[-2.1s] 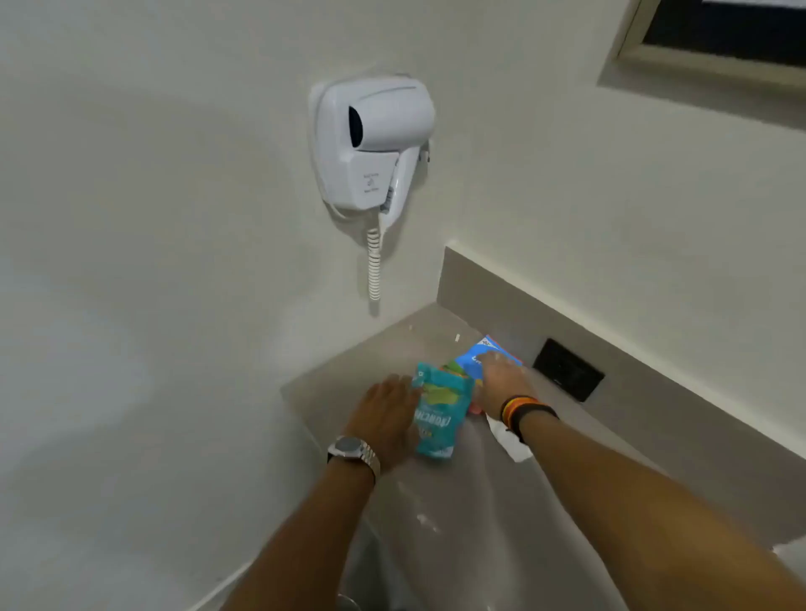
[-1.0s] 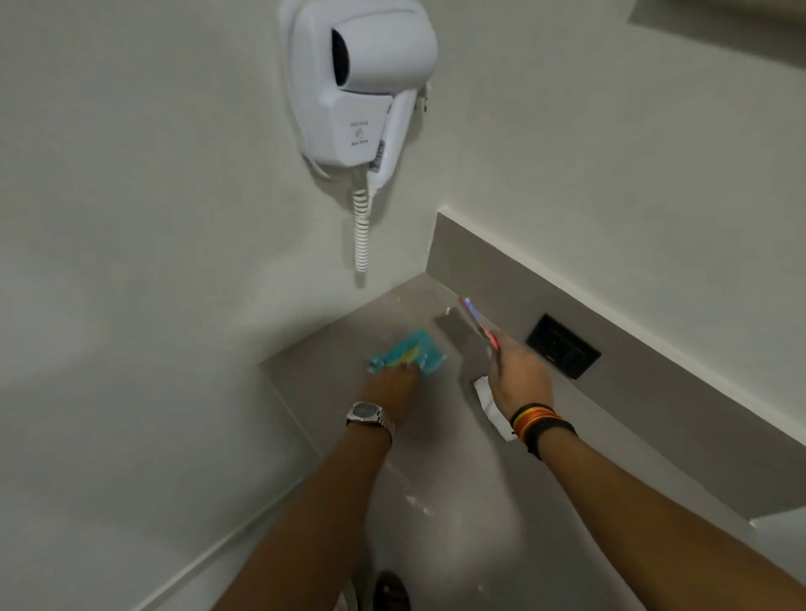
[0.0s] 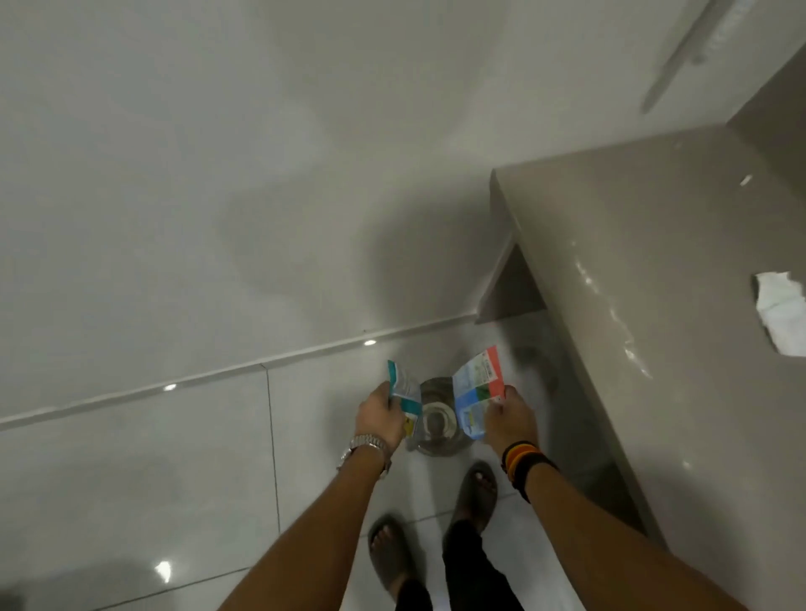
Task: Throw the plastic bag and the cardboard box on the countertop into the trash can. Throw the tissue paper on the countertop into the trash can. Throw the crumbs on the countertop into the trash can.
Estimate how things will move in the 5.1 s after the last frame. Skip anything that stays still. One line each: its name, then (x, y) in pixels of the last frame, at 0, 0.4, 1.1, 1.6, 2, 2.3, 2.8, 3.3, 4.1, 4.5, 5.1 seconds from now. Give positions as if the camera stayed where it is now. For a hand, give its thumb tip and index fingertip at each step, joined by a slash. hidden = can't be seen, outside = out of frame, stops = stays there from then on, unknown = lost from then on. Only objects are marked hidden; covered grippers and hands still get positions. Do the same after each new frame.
teal plastic bag: (404, 394) (432, 403) (439, 426) stops
blue and red cardboard box: (479, 391) (471, 399) hidden hidden hidden hidden hidden hidden (461, 402) stops
larger white tissue piece: (783, 312) (783, 312) (783, 312) (783, 312) (783, 312) (805, 318) (745, 310) (503, 312) (423, 415) stops
smaller white tissue piece: outside outside outside outside outside outside (800, 312) (557, 306) (452, 414) hidden hidden
left hand: (396, 398)/(403, 391) (427, 405)/(429, 400) (432, 406)/(424, 364) (514, 326)/(534, 264) (698, 305)/(718, 263) outside (773, 289)/(769, 288) (506, 311)/(519, 307) (426, 426)/(421, 399) (433, 352)/(427, 304) (579, 212)/(595, 155)
right hand: (498, 405)/(491, 397) (480, 412)/(479, 404) (451, 415)/(456, 374) (572, 351)/(602, 291) outside outside outside (579, 316)/(563, 308) (461, 417)/(456, 405) (463, 371)/(474, 322) (683, 238)/(730, 169)

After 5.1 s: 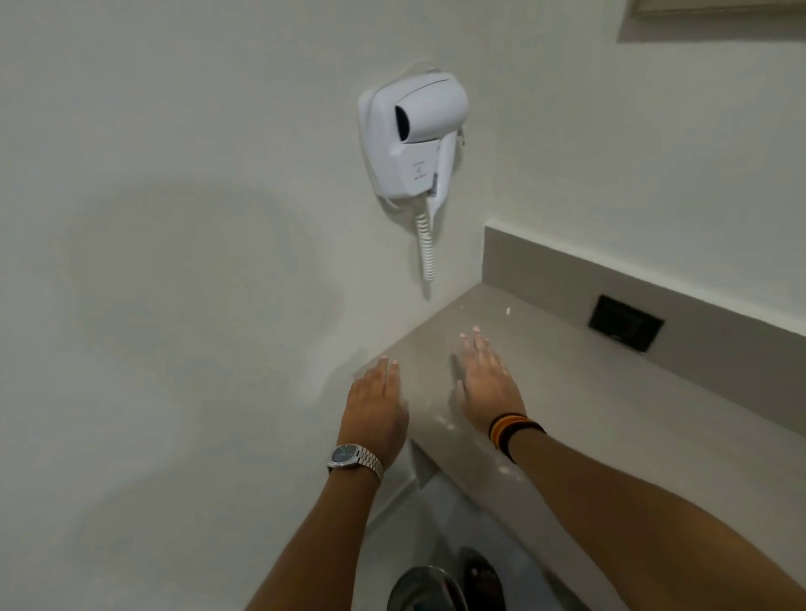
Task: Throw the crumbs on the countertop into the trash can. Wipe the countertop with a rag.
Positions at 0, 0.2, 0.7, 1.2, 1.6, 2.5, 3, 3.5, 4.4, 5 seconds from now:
larger white crumb: (508, 311) (508, 311) (505, 304) (462, 352) (413, 406) hidden hidden hidden hidden hidden
left hand: (402, 400)/(394, 361) (435, 362)/(434, 341) (464, 306)/(460, 307) (454, 333)/(449, 334) (390, 422)/(389, 421) outside (361, 519)/(338, 467) (578, 456)/(561, 394) outside outside/(763, 548)
right hand: (470, 384)/(468, 337) (508, 338)/(503, 320) (505, 314)/(498, 309) (499, 324)/(489, 318) (419, 406)/(410, 406) (439, 610)/(430, 604) (391, 538)/(391, 472) (642, 472)/(661, 404) outside outside

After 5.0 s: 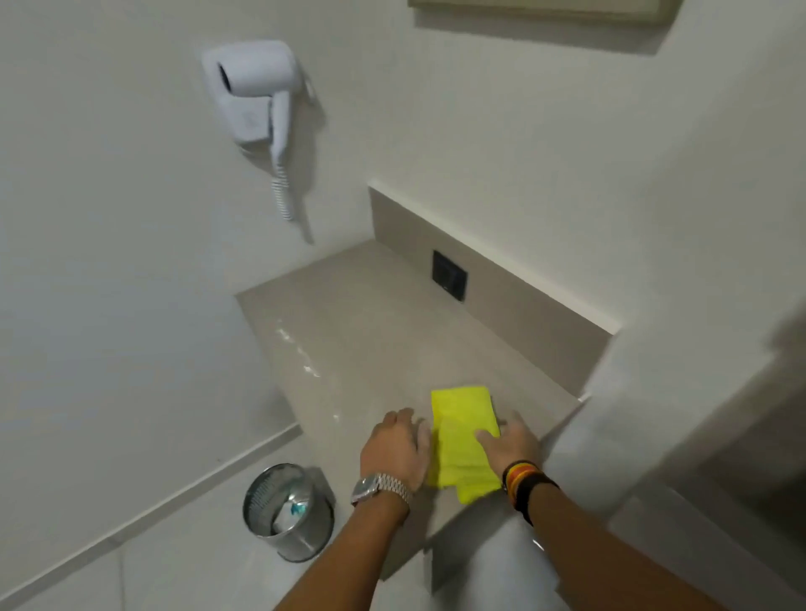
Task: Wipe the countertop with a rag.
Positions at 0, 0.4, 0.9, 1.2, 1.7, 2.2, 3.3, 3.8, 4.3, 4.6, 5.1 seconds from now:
yellow rag: (463, 438) (462, 443) (372, 420) (382, 419) (382, 419) hidden (364, 407) (418, 492) (372, 469) (338, 404) (297, 342)
round metal trash can: (288, 510) (288, 510) (288, 510) (288, 510) (288, 510) (285, 502) (224, 481) (260, 532) (267, 504) (254, 439) (244, 386)
left hand: (425, 423)/(415, 415) (306, 421)/(301, 391) (254, 403)/(258, 374) (230, 416)/(229, 385) (237, 495)/(230, 468) (247, 512)/(246, 519) (171, 492)/(179, 521) (203, 536)/(206, 566) (214, 497)/(216, 525) (207, 437)/(211, 463) (201, 385)/(209, 404)
right hand: (477, 434)/(495, 428) (429, 430)/(451, 404) (340, 400)/(368, 385) (300, 381)/(330, 361) (270, 480)/(291, 465) (306, 505)/(310, 502) (326, 395)/(364, 375) (391, 484)/(420, 465) (348, 437)/(377, 416) (322, 369)/(342, 356) (279, 306)/(291, 297)

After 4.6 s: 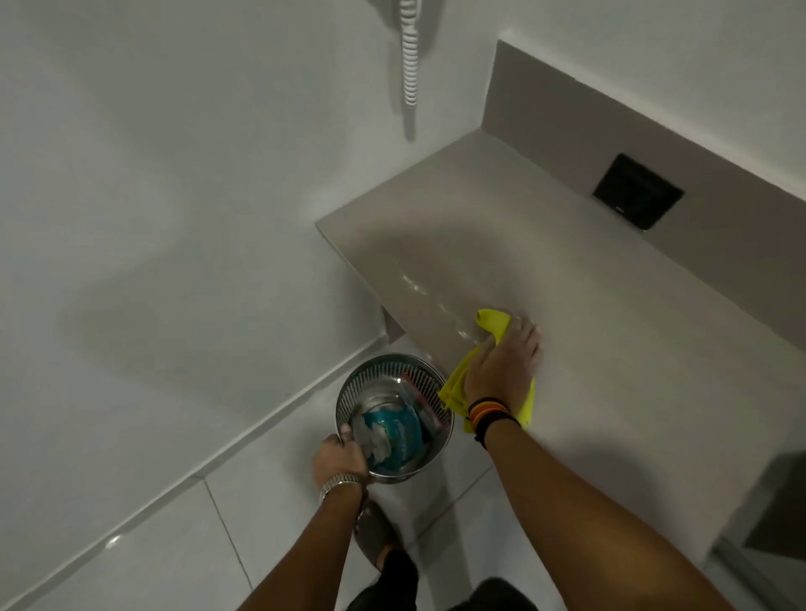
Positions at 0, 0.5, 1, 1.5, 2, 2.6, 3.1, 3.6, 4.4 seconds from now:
yellow rag: (489, 369) (412, 287) (346, 315) (364, 409) (399, 486) (409, 453) (360, 436) (549, 408) outside
round metal trash can: (394, 416) (359, 352) (337, 351) (333, 388) (361, 474) (375, 472) (381, 479) stops
left hand: (346, 423)/(353, 448) (309, 351)/(321, 372) (299, 348)/(313, 368) (282, 416)/(300, 435) (320, 498)/(336, 515) (355, 487)/(356, 497) (332, 470)/(336, 470) (533, 450)/(516, 449) outside
right hand: (495, 339)/(515, 320) (402, 245)/(411, 229) (322, 287)/(312, 263) (334, 378)/(325, 351) (376, 457)/(370, 440) (406, 434)/(404, 435) (342, 406)/(352, 403) (572, 415)/(573, 409) outside

